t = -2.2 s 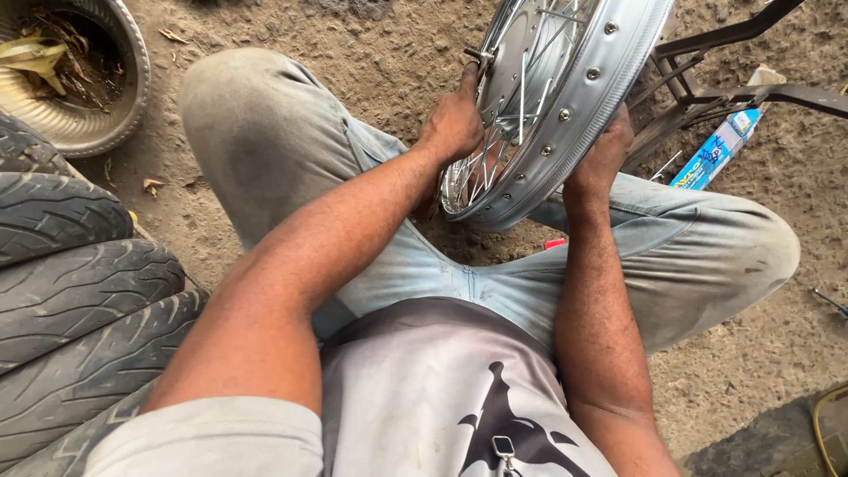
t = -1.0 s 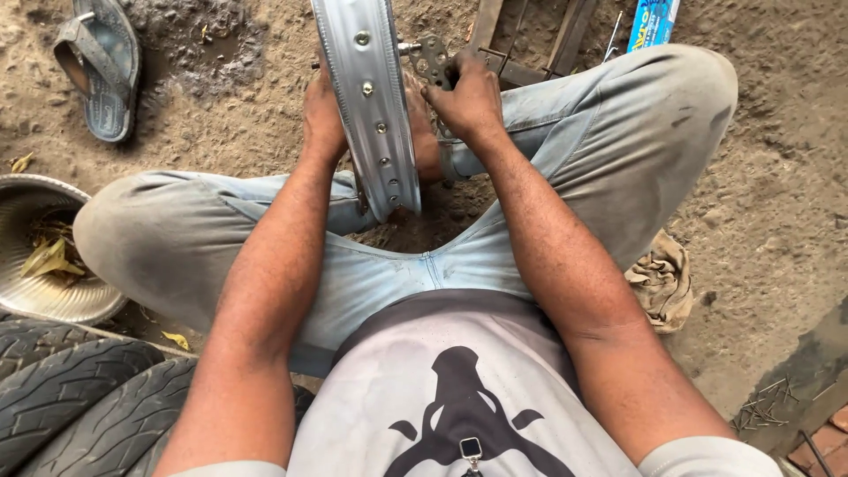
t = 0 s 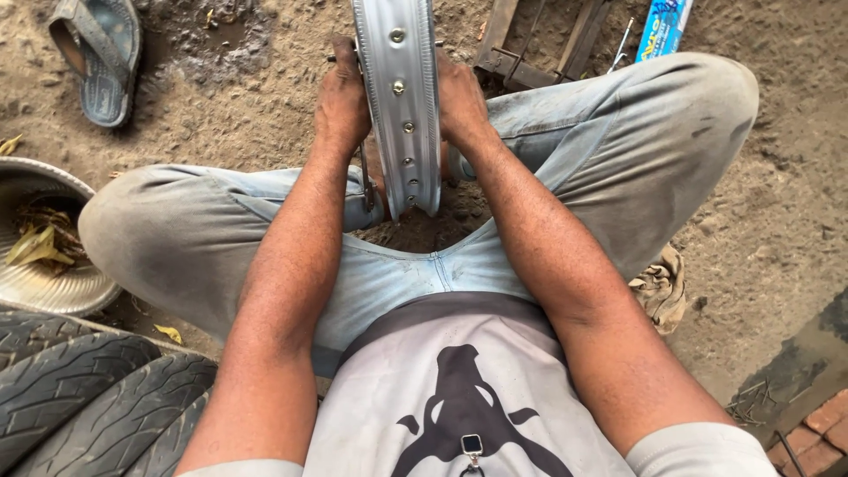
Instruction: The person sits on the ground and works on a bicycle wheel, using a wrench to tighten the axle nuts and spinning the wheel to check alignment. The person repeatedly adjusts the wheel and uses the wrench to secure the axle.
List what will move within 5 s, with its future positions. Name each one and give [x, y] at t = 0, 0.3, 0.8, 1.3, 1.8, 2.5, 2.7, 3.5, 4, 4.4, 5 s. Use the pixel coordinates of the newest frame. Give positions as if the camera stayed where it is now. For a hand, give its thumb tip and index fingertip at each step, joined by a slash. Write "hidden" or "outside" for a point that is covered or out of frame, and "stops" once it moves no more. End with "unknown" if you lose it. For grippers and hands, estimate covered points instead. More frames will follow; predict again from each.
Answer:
silver spoked wheel: [400, 80] [402, 80] [386, 85] [399, 94] [387, 100] [382, 99] [379, 94] [400, 45] [397, 41] [405, 54] [403, 62]
rusty flat open-ended wrench: [366, 172] [363, 172] [362, 181] [361, 190] hidden hidden hidden hidden [265, 83] stops
multi-hole dog-bone spanner: hidden hidden hidden hidden [435, 79] [424, 60] [440, 44] outside outside [459, 8] [455, 16]
left hand: [363, 20]/[382, 51] [377, 43]/[348, 6] [332, 59]/[321, 49] [358, 64]/[342, 37] [362, 71]/[383, 86] [343, 68]/[371, 88] [339, 63]/[369, 79] [281, 53]/[227, 17] [339, 23]/[350, 40] [337, 27]/[344, 69] [346, 28]/[362, 59]
right hand: [410, 68]/[411, 41] [409, 74]/[421, 82] [386, 69]/[387, 58] [410, 98]/[421, 54] [443, 103]/[445, 49] [434, 88]/[427, 44] [432, 64]/[429, 74] [455, 12]/outside [418, 14]/[408, 12] [425, 32]/[409, 34] [414, 35]/[400, 44]

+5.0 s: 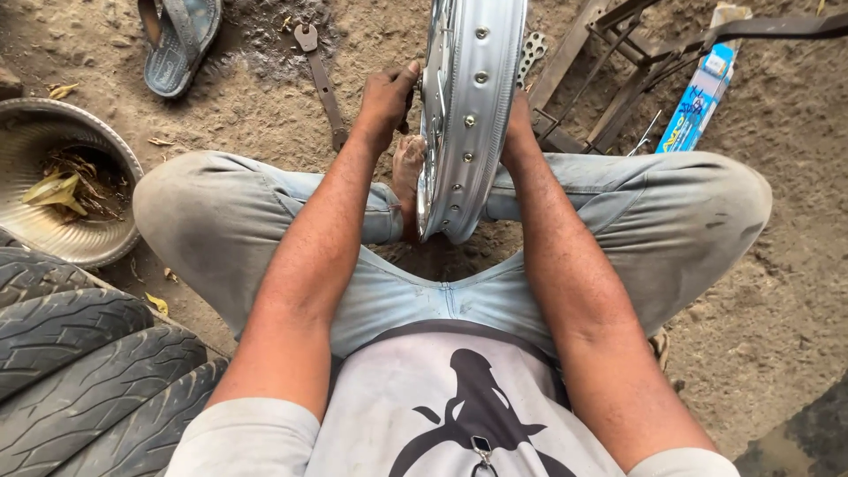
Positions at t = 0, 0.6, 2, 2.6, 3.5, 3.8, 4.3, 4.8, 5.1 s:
silver spoked wheel: [469, 90] [468, 93] [471, 101] [463, 74] [478, 66] [490, 69] [486, 73] [505, 73] [546, 97]
multi-hole dog-bone spanner: [529, 60] [528, 60] [533, 62] hidden hidden hidden hidden hidden outside
left hand: [425, 46]/[431, 78] [427, 54]/[413, 91] [427, 58]/[420, 85] [424, 49]/[423, 76] [435, 44]/[436, 58] [442, 44]/[443, 72] [436, 55]/[434, 71] [460, 41]/[447, 66] [502, 76]/[486, 84]
right hand: [486, 68]/[470, 73] [482, 77]/[471, 77] [496, 72]/[478, 71] [476, 38]/[459, 31] [446, 80]/[441, 74] [448, 90]/[443, 84] [453, 85]/[446, 79] [507, 57]/[499, 48] [810, 21]/outside

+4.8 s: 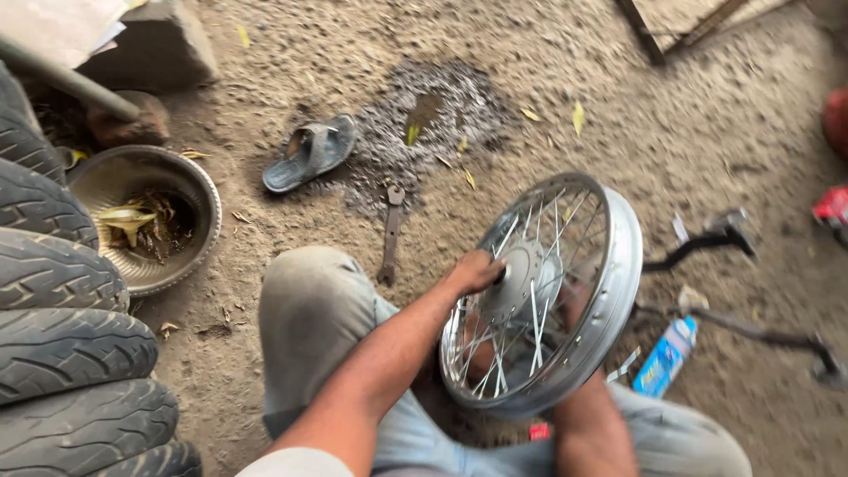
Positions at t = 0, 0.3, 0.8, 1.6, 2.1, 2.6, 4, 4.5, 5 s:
silver spoked wheel: [537, 291] [567, 323] [569, 336] [566, 324] [565, 324] [563, 321] [556, 322] [562, 323] [563, 324]
multi-hole dog-bone spanner: hidden [754, 315] [596, 371] [527, 325] [522, 321] [522, 311] hidden [547, 297] [574, 297]
left hand: [511, 258]/[493, 269] [539, 296]/[521, 294] [542, 299]/[525, 311] [537, 294]/[520, 300] [537, 294]/[519, 301] [540, 295]/[521, 301] [538, 293]/[532, 296] [537, 295]/[524, 304] [531, 305]/[530, 292]
right hand: [541, 281]/[535, 272] [760, 350]/[764, 324] [575, 393]/[589, 368] [523, 342]/[536, 330] [513, 348]/[530, 335] [523, 344]/[529, 325] unknown

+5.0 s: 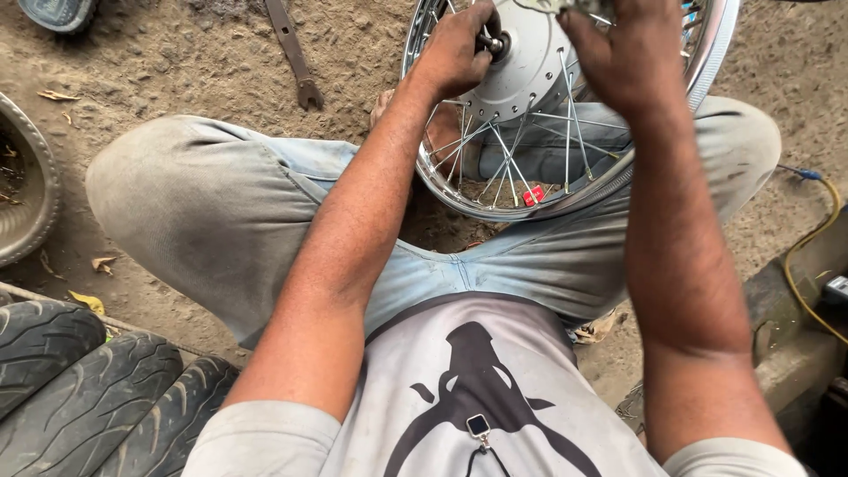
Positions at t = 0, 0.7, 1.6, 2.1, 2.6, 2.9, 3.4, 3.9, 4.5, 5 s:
silver spoked wheel: [546, 56] [552, 65] [552, 67] [549, 66] [551, 67] [553, 43] [545, 50] [525, 47] [463, 34] [465, 32]
multi-hole dog-bone spanner: [563, 5] [580, 28] [518, 45] [514, 51] [505, 62] [489, 75] outside outside outside outside
left hand: [499, 45]/[494, 25] [503, 44]/[490, 36] [504, 29]/[488, 34] [508, 30]/[493, 31] [513, 16]/[492, 26] [497, 13]/[471, 6] [499, 33]/[484, 20] [470, 27]/[457, 25] [403, 37]/[404, 35] [404, 37]/[407, 37]
right hand: [573, 23]/outside [584, 45]/[581, 47] [525, 64]/[534, 38] [520, 72]/[531, 40] [498, 86]/[523, 48] [483, 78]/[500, 47] outside outside outside [498, 21]/[491, 28]

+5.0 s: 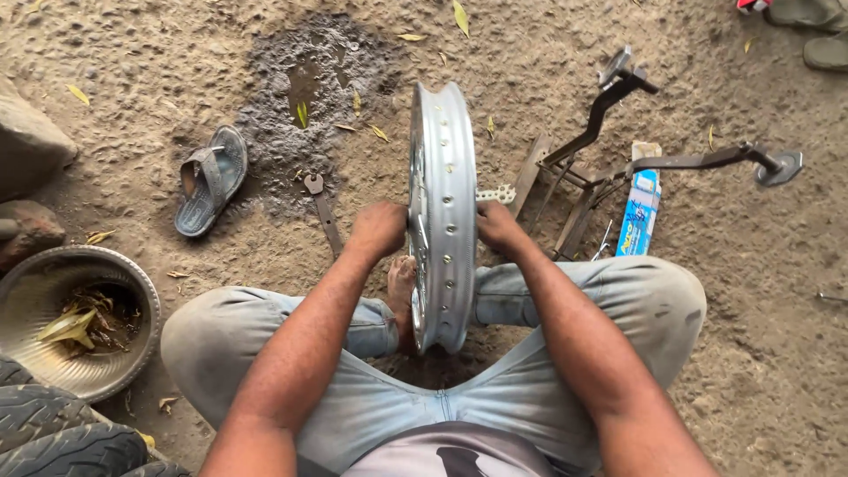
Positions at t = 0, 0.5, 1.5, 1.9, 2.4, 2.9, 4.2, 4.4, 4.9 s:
silver spoked wheel: [441, 219] [431, 222] [446, 218] [447, 217] [444, 219] [436, 213] [424, 214] [438, 227] [499, 223]
multi-hole dog-bone spanner: [494, 195] [487, 179] stops
left hand: [397, 226]/[400, 226] [397, 221]/[394, 217] [399, 227]/[406, 223] [401, 221]/[404, 216] [400, 222]/[403, 222] [395, 226]/[401, 224] [425, 158]/[425, 137] [447, 154]/[456, 147] [539, 200]/[534, 189]
right hand: [462, 210]/[461, 214] [452, 208]/[449, 223] [452, 218]/[450, 193] [454, 223]/[448, 216] [455, 208]/[452, 203] [450, 217]/[445, 221] [419, 227]/[419, 213] [428, 210]/[427, 201] [487, 205]/[475, 204]

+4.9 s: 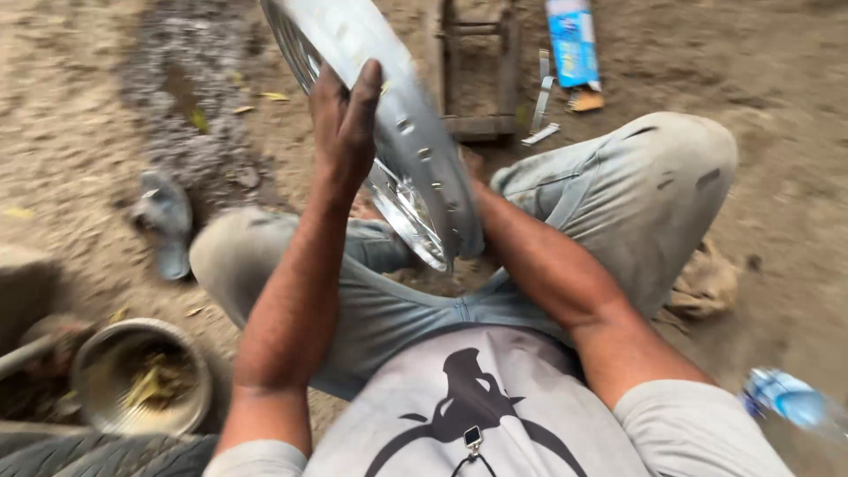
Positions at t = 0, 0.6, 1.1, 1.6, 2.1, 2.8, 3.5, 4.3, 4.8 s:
silver spoked wheel: [384, 113] [796, 6] [724, 47] [683, 32] outside outside outside stops
metal wheel truing stand: [477, 53] [478, 44] [455, 63] [450, 111] [447, 104] [440, 104] stops
left hand: [370, 68]/[372, 59] [472, 39]/[466, 30] [495, 152]/[489, 122] [479, 214]/[476, 209] [418, 87]/[434, 72] [437, 6]/outside outside outside outside/[358, 1]
right hand: [380, 102]/[374, 107] outside [818, 87]/[782, 52] [752, 61]/[745, 17] [643, 29]/[628, 14] outside outside outside outside

